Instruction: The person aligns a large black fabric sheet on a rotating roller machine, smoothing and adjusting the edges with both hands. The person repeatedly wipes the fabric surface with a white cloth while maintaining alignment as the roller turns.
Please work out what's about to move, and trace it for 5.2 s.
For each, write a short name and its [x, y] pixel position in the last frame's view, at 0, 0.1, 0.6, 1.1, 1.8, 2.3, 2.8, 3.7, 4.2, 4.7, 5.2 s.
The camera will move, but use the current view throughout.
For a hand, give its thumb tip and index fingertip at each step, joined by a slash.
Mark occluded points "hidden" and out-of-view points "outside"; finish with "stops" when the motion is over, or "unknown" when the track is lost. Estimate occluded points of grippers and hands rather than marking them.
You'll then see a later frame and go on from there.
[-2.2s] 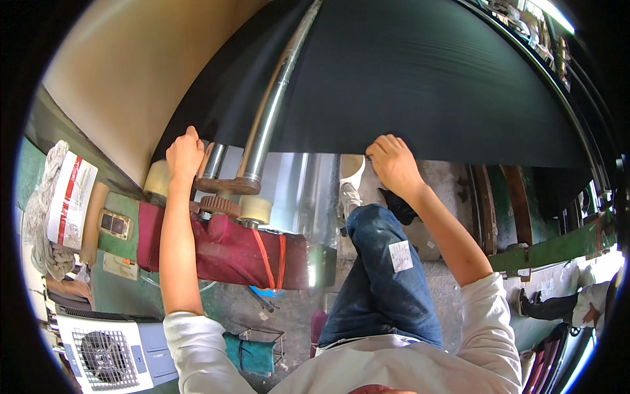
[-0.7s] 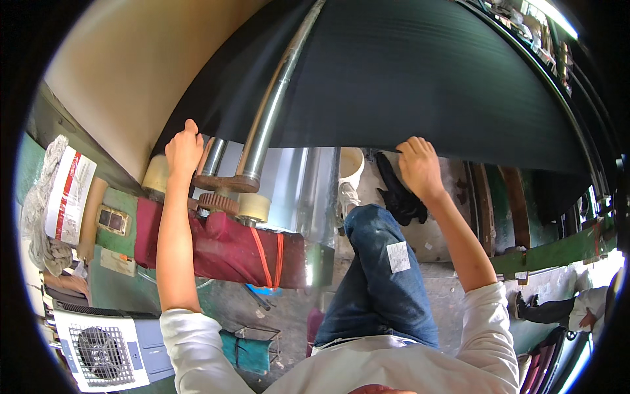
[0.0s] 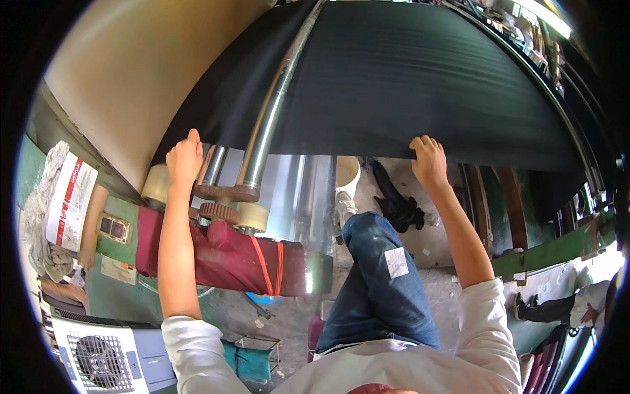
large black fabric sheet: [372, 81] [371, 84] [369, 81] [340, 77] [416, 103] [414, 93] [411, 98] [413, 97] [410, 94] [372, 80] [379, 86]
left hand: [199, 142]/[194, 140] [199, 143]/[194, 142] [193, 155]/[192, 145] [179, 158]/[180, 157] [172, 147]/[175, 146] [170, 145]/[176, 144] [162, 152]/[165, 150] [166, 152]/[170, 150] [166, 159]/[167, 151] [170, 160]/[173, 156] [181, 153]/[183, 148]
right hand: [412, 149]/[409, 146] [411, 158]/[408, 155] [352, 179]/[347, 173] [439, 154]/[436, 146] [336, 187]/[336, 181] [414, 158]/[414, 154] [357, 183]/[358, 177] [362, 177]/[363, 172] [396, 175]/[397, 171] [384, 177]/[379, 170] [415, 190]/[414, 182]

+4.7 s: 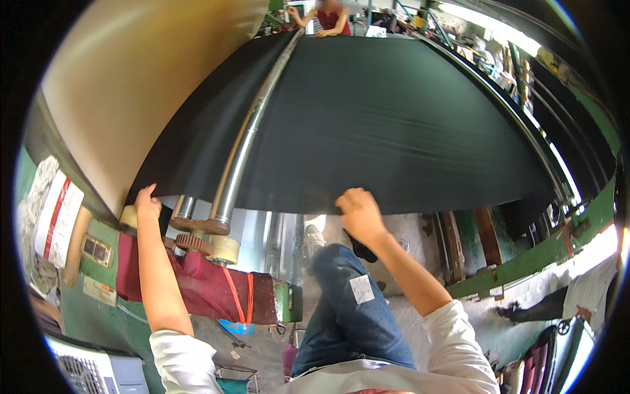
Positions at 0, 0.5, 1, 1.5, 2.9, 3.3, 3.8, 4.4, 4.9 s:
large black fabric sheet: [340, 118] [346, 125] [340, 118] [380, 127] [377, 135] [373, 127] [368, 134] [308, 128] [324, 125]
left hand: [149, 187]/[152, 183] [160, 181]/[162, 177] [141, 193]/[141, 183] [144, 179]/[147, 176] [143, 182]/[147, 179] [135, 184]/[138, 181] [149, 198]/[153, 180] [155, 185]/[153, 189] [151, 184]/[147, 192]
right hand: [350, 211]/[344, 204] [380, 221]/[378, 214] [320, 217]/[318, 211] [372, 211]/[374, 207] [350, 233]/[351, 227] [337, 207]/[335, 203] [363, 226]/[364, 220] [357, 211]/[351, 199] [378, 223]/[376, 216]

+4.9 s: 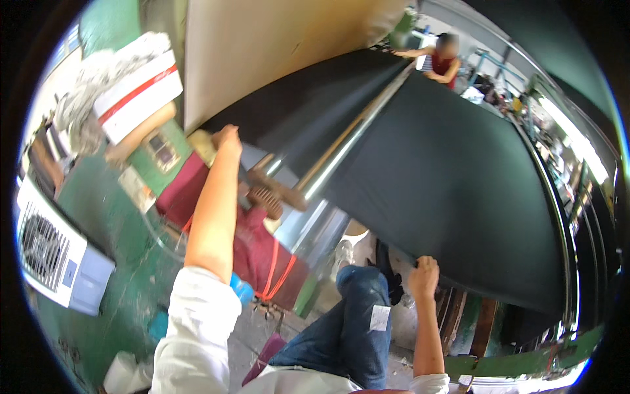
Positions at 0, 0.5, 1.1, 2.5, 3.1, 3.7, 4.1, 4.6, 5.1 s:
large black fabric sheet: [418, 163] [465, 186] [451, 190] [441, 164] [427, 170] [420, 156] [424, 165] [443, 177] [445, 171]
left hand: [232, 125]/[226, 130] [238, 123]/[241, 121] [225, 118]/[229, 118] [236, 125]/[241, 126] [237, 129]/[239, 129] [242, 129]/[245, 131] [246, 128]/[248, 129] [237, 125]/[243, 126] [225, 126]/[230, 123]
right hand: [415, 267]/[417, 260] [422, 251]/[424, 246] [393, 258]/[396, 253] [426, 244]/[426, 241] [406, 267]/[410, 261] [414, 245]/[415, 235] [419, 262]/[421, 257] [394, 247]/[395, 239] [414, 260]/[418, 253]

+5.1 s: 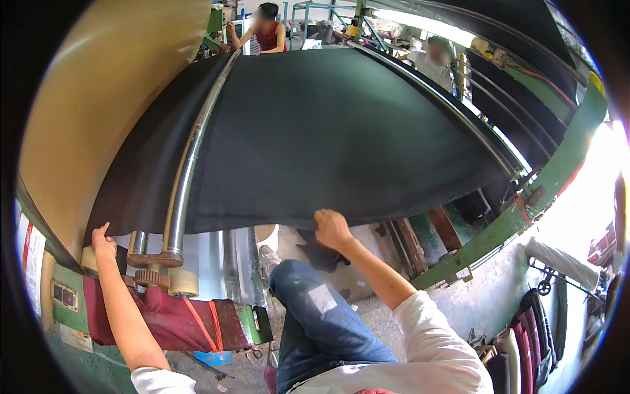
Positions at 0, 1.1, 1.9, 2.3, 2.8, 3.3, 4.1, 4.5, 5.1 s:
large black fabric sheet: [295, 133] [288, 133] [257, 150] [280, 134] [312, 141] [324, 147] [319, 157] [314, 155] [273, 143]
left hand: [101, 228]/[104, 221] [106, 220]/[108, 218] [100, 233]/[101, 237] [108, 220]/[108, 222] [98, 222]/[100, 221] [90, 230]/[93, 229] [100, 216]/[106, 213] [100, 218]/[104, 216] [94, 231]/[95, 231]
right hand: [320, 227]/[320, 220] [317, 231]/[316, 229] [295, 243]/[297, 237] [300, 233]/[295, 226] [318, 222]/[316, 217] [329, 234]/[331, 231] [296, 250]/[297, 244] [277, 245]/[278, 240] [316, 235]/[317, 226]

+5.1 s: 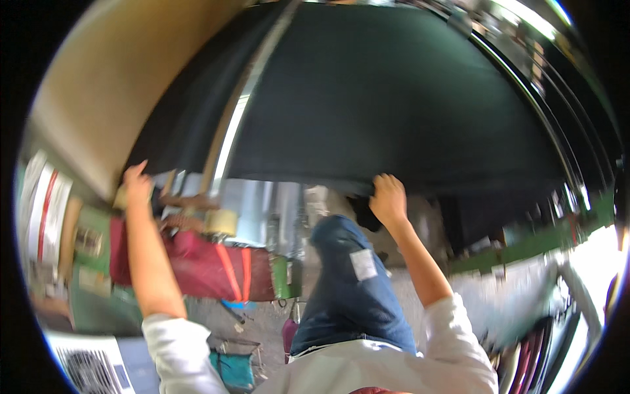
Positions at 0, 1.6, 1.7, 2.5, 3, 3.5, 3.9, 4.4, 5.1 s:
large black fabric sheet: [345, 89] [315, 106] [316, 106] [315, 102] [322, 112] [343, 114] [340, 116] [342, 124] [339, 116]
left hand: [138, 165]/[139, 165] [170, 154]/[175, 146] [169, 155]/[174, 147] [163, 157]/[171, 145] [156, 153]/[155, 152] [158, 155]/[162, 144] [154, 158]/[156, 149] [150, 157]/[154, 148] [159, 152]/[161, 144]
right hand: [375, 194]/[378, 185] [384, 198]/[382, 194] [383, 197]/[381, 193] [371, 174]/[366, 166] [391, 189]/[388, 180] [364, 183]/[359, 172] [407, 172]/[406, 164] [359, 197]/[356, 189] [403, 164]/[402, 156]

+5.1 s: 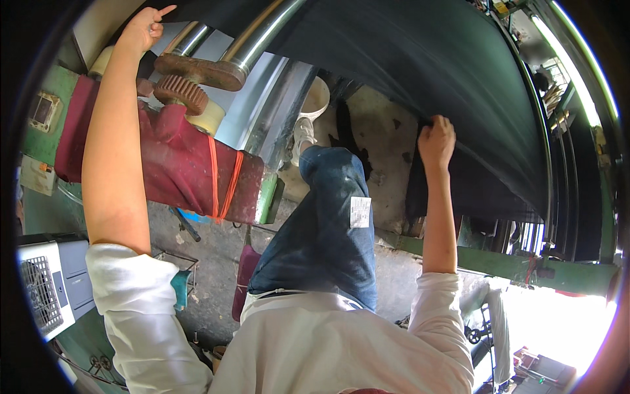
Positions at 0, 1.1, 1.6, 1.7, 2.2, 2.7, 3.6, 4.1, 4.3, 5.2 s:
large black fabric sheet: [399, 54] [399, 39] [394, 30] [393, 29] [400, 15] [404, 33] [404, 28] [410, 32] [416, 31] [420, 24]
left hand: [158, 19]/[165, 11] [159, 13]/[161, 12] [143, 29]/[149, 24] [151, 25]/[159, 18] [152, 27]/[158, 22] [145, 30]/[152, 23] [125, 40]/[136, 33] [116, 42]/[123, 35] [147, 24]/[156, 23] [125, 48]/[132, 41]
right hand: [425, 128]/[428, 121] [424, 122]/[429, 112] [369, 141]/[370, 134] [365, 138]/[366, 130] [405, 117]/[406, 104] [398, 156]/[398, 151] [409, 133]/[413, 126] [417, 145]/[424, 142] [424, 143]/[434, 140] [448, 150]/[452, 143]

